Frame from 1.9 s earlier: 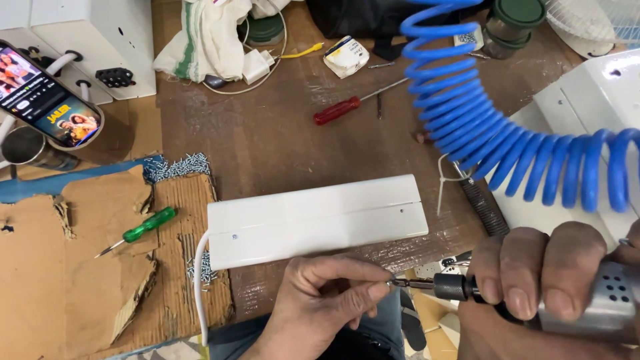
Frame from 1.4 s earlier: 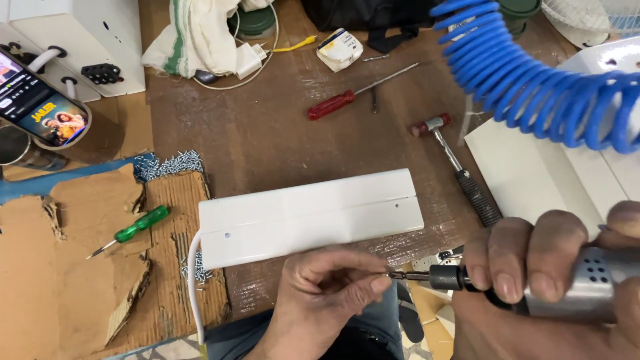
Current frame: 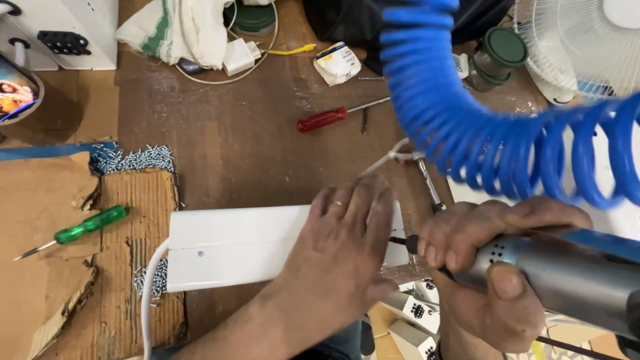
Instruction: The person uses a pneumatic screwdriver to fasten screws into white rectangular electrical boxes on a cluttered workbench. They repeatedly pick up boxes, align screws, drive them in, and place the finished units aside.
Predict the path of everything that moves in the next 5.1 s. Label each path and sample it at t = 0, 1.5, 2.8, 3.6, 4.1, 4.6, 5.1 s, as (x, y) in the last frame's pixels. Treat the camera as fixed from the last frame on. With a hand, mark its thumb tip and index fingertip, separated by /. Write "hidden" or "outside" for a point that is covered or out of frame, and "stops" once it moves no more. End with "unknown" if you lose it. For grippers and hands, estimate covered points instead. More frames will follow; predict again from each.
silver pneumatic screwdriver with blue coiled hose: (540, 268) (502, 263) (508, 237) (419, 195) (405, 195) stops
white electrical box with cable: (285, 245) (281, 254) (284, 253) (298, 247) (297, 246) (311, 281) (319, 308)
small silver screw: hidden hidden hidden (378, 239) (380, 236) (396, 261) hidden
left hand: (398, 281)/(384, 192) (387, 278)/(378, 245) (405, 283)/(372, 239) (237, 294)/(214, 205) (199, 322)/(179, 243) (182, 323)/(193, 266) (224, 320)/(204, 295)
right hand: (498, 279)/(518, 211) (458, 267)/(469, 221) (441, 237)/(452, 198) (394, 202)/(423, 186) (400, 211)/(401, 198) (406, 272)/(389, 269) (394, 269)/(384, 271)

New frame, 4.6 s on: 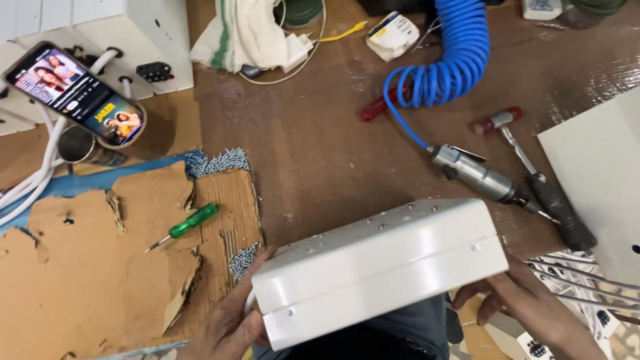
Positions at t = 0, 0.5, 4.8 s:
white electrical box with cable: (378, 270) (388, 297) hidden
left hand: (260, 311)/(265, 258) (297, 308)/(279, 283) unknown
right hand: (487, 260)/(465, 256) (472, 257)/(460, 257) unknown

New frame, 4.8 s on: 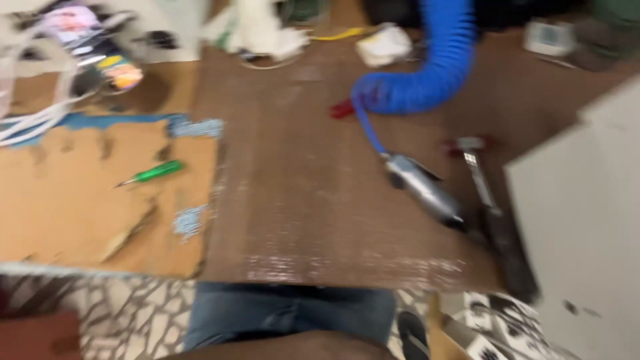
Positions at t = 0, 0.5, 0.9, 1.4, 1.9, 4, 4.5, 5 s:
white electrical box with cable: (165, 28) (165, 28) (165, 28) (165, 28) (165, 28) outside (295, 164) (312, 187)

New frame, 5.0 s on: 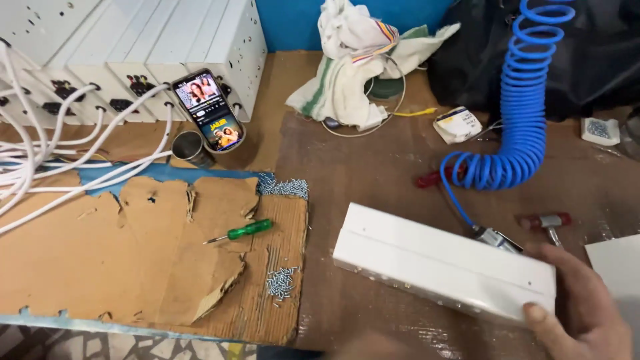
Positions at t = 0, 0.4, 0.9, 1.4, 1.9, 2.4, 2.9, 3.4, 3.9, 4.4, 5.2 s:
white electrical box with cable: (442, 265) (432, 255) (428, 261) (399, 254) (407, 261) (412, 264) (414, 264) (414, 261) (420, 261) (417, 242) (407, 261)
red-tipped mallet with black grip: (552, 236) (552, 236) (552, 236) (570, 255) outside (553, 352) (551, 355) (573, 348) (619, 303) (451, 301) (281, 277)
right hand: (517, 303)/(530, 250) (633, 278)/(543, 238) (635, 271)/(536, 245) (561, 271)/(574, 261) (630, 342)/(583, 355) (557, 348)/outside (553, 350)/outside (578, 341)/outside (624, 323)/(586, 321) (398, 345)/(422, 274) (320, 275)/(329, 199)

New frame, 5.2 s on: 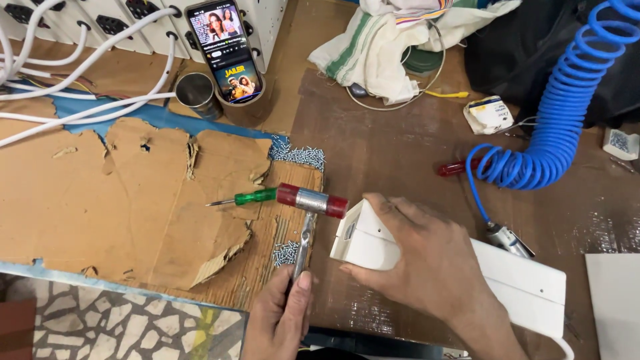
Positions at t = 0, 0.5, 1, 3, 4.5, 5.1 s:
silver pneumatic screwdriver with blue coiled hose: (512, 243) (512, 243) (512, 243) outside (550, 310) (515, 233)
white electrical box with cable: (450, 270) (447, 266) (443, 258) stops
red-tipped mallet with black grip: (302, 262) (298, 261) (528, 265) outside stops
small silver screw: hidden hidden hidden (296, 241) (380, 297) (376, 244)
left hand: (305, 279)/(316, 290) (305, 281)/(315, 286) (431, 354)/(450, 273) (311, 244)/(299, 241) (371, 307)/(373, 270) (377, 254)/(357, 205)
right hand: (350, 268)/(372, 189) (347, 266)/(372, 188) outside/(488, 324) outside (609, 299)/(582, 266) (473, 203)/(493, 162)

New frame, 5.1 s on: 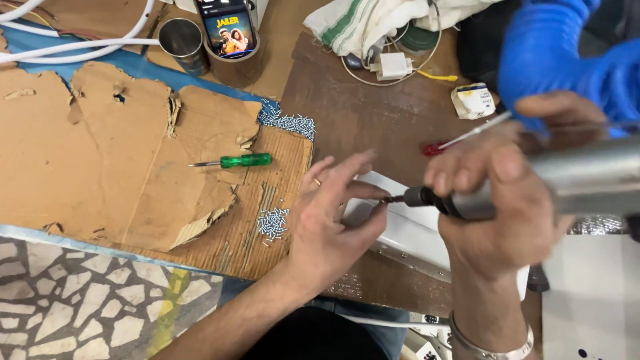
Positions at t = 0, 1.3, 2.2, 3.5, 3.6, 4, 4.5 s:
silver pneumatic screwdriver with blue coiled hose: (545, 185) (486, 160) (492, 175) (505, 92) (502, 97) (544, 132) (553, 134)
white electrical box with cable: (435, 235) (429, 238) (428, 237) (463, 238) (463, 238) (463, 238) (449, 242)
small silver screw: (383, 200) (367, 204) (368, 201) hidden hidden hidden hidden
left hand: (380, 212)/(371, 158) (376, 209)/(365, 198) (377, 207)/(369, 193) outside (636, 161)/outside (401, 206)/(406, 169) (394, 209)/(396, 193)
right hand: (506, 154)/(526, 116) (424, 163)/(432, 126) (439, 176)/(442, 140) (421, 149)/(444, 115) (414, 152)/(439, 117) (431, 151)/(449, 112) (449, 149)/(463, 114)

